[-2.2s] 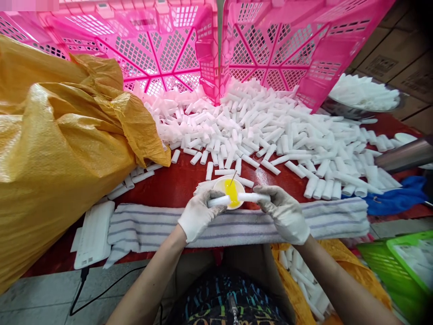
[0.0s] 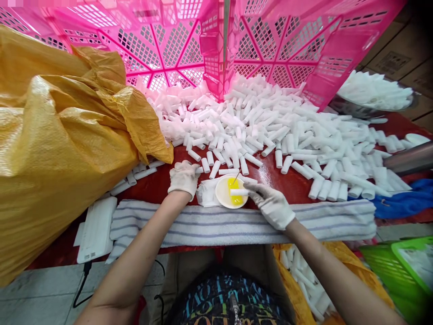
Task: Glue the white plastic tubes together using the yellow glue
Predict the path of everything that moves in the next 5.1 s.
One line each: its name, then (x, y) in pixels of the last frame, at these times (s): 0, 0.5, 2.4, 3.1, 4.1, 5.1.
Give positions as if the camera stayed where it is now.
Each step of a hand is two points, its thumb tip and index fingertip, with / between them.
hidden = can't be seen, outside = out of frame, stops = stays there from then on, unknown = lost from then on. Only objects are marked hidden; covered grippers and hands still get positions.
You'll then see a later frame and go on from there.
short white plastic tube: hidden hidden (159, 192) (196, 187) (216, 196) (275, 243)
long white plastic tube: (248, 180) (248, 180) hidden (245, 189) (249, 192) (292, 247)
left hand: (199, 172)/(198, 170) (201, 180)/(196, 172) (163, 192)/(166, 186) (201, 185)/(199, 181) (228, 200)/(224, 190) (284, 222)/(284, 251)

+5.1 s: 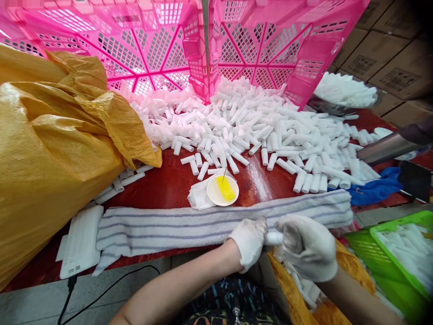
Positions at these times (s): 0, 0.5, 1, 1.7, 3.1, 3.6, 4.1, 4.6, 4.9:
short white plastic tube: (187, 160) (188, 159) (184, 165) (198, 192) (236, 215) hidden hidden hidden hidden
long white plastic tube: (272, 162) (272, 162) (261, 162) (233, 188) (248, 215) hidden hidden hidden hidden
short white plastic tube: (194, 167) (194, 167) (194, 167) (194, 167) (194, 167) (194, 166) (187, 167) (242, 212) (214, 200)
long white plastic tube: hidden hidden hidden (284, 166) (284, 166) (283, 162) (267, 169) (261, 198) (245, 192)
left hand: (268, 216)/(269, 243) (190, 162)/(189, 155) (189, 169)/(186, 160) (203, 194)/(201, 187) (239, 202)/(242, 217) (195, 163)/(190, 161) (196, 169)/(191, 164) (247, 211)/(247, 200) (218, 204)/(216, 193)
right hand: (282, 222)/(277, 233) (261, 165)/(262, 164) (262, 146)/(258, 155) (237, 189)/(235, 183) (251, 200)/(251, 215) (277, 162)/(273, 161) (272, 173)/(269, 163) (266, 202)/(262, 190) (254, 187)/(242, 188)

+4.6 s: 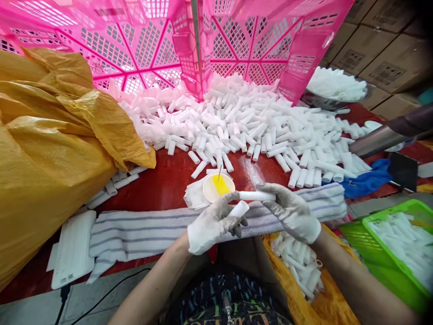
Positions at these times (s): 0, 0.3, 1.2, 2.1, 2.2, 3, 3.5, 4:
short white plastic tube: (238, 211) (210, 200) (198, 185) (225, 212) (229, 212) hidden hidden hidden
long white plastic tube: (256, 196) (241, 191) (228, 192) (239, 213) (241, 214) hidden hidden hidden
short white plastic tube: hidden hidden (194, 157) (194, 157) (194, 157) (190, 163) (200, 182) (197, 183)
long white plastic tube: hidden hidden hidden hidden hidden (238, 163) (228, 180) (228, 189)
left hand: (244, 210)/(243, 198) (215, 204)/(212, 192) (199, 188)/(199, 183) (224, 197)/(228, 212) (227, 201)/(231, 209) (191, 165)/(193, 159) (199, 187)/(197, 182) (198, 186)/(197, 182)
right hand: (262, 200)/(258, 188) (249, 185)/(238, 186) (234, 196)/(231, 191) (240, 204)/(244, 214) (242, 198)/(244, 211) (237, 165)/(239, 162) (232, 178)/(229, 177) (231, 192)/(228, 187)

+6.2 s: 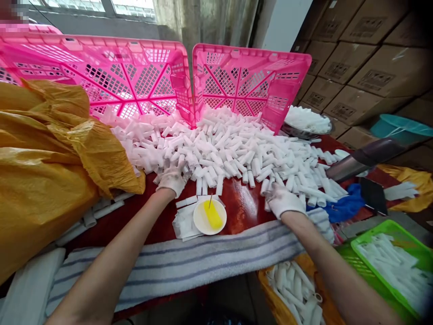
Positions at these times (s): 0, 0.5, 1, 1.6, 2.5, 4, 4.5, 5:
short white plastic tube: hidden hidden hidden (162, 224) (174, 225) (240, 261) hidden hidden
long white plastic tube: hidden hidden hidden (220, 213) (219, 232) (255, 263) hidden hidden
long white plastic tube: hidden (254, 227) (254, 227) (254, 227) (254, 227) (254, 227) (254, 227) (250, 213)
left hand: (190, 172)/(187, 164) (175, 211)/(178, 205) (170, 200)/(174, 192) (157, 213)/(169, 197) (180, 229)/(178, 220) (245, 237)/(249, 267) (183, 223)/(192, 214) (171, 215)/(166, 203)

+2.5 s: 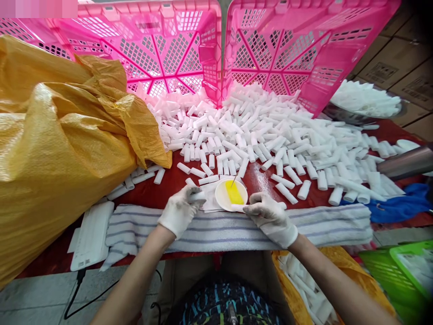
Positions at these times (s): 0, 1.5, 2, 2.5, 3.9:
short white plastic tube: (198, 196) (259, 236) hidden hidden hidden
long white plastic tube: (240, 209) (277, 239) hidden hidden hidden
short white plastic tube: (191, 183) (191, 183) (189, 182) (188, 181) (209, 194)
long white plastic tube: (278, 207) (278, 207) (278, 207) (275, 195) (242, 202)
left hand: (203, 201)/(201, 192) (267, 216)/(268, 242) (207, 195)/(216, 188) (195, 187)/(191, 177) (214, 196)/(212, 189)
right hand: (246, 206)/(248, 206) (290, 229)/(281, 236) unknown

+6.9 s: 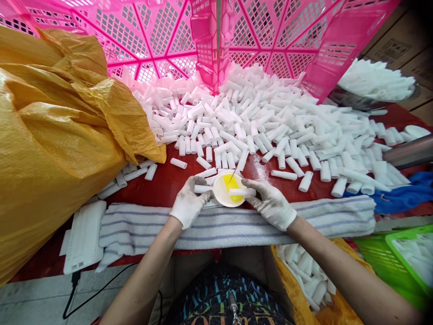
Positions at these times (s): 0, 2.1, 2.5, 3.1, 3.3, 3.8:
short white plastic tube: (179, 163) hidden (189, 178) (206, 187) stops
long white plastic tube: (284, 175) (284, 175) (275, 177) (242, 186) (242, 190) (244, 200)
left hand: (212, 192)/(206, 185) (193, 173)/(198, 165) (192, 172)/(189, 165) (208, 193)/(209, 183) (207, 193)/(207, 182) (207, 191)/(204, 184)

